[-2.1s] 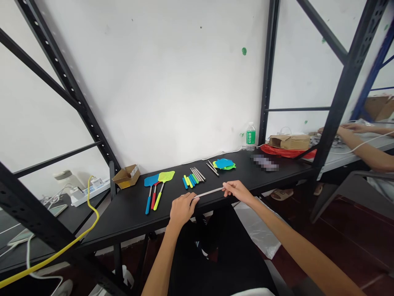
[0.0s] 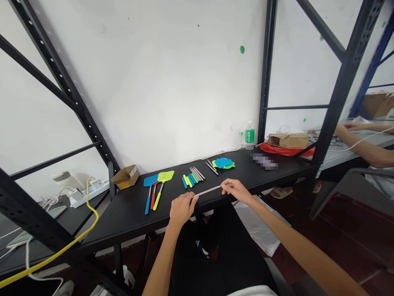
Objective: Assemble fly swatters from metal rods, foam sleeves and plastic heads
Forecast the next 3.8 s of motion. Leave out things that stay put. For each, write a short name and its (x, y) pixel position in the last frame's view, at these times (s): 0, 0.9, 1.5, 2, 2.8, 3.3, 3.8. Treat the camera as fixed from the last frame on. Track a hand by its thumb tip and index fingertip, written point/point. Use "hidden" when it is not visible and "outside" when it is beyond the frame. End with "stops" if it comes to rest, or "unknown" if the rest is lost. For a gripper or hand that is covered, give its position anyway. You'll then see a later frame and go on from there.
right hand: (222, 186)/(221, 187) (222, 187)/(222, 188) (222, 187)/(222, 188) (222, 187)/(222, 192) (221, 186)/(224, 195) stops

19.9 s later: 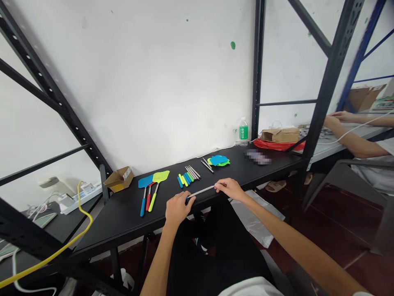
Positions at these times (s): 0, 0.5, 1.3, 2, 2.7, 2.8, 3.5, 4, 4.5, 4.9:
blue plastic swatter head: (219, 160) (219, 160) (219, 160) (217, 161) (216, 162) (217, 162) (228, 173) (228, 176) stops
right hand: (216, 184)/(216, 191) (215, 187)/(215, 192) (221, 175)/(219, 172) (218, 168)/(214, 165) (220, 166)/(218, 160) (220, 165)/(218, 158) (232, 168)/(235, 163) (230, 169)/(228, 168) (225, 174)/(225, 173) (227, 171)/(227, 170)

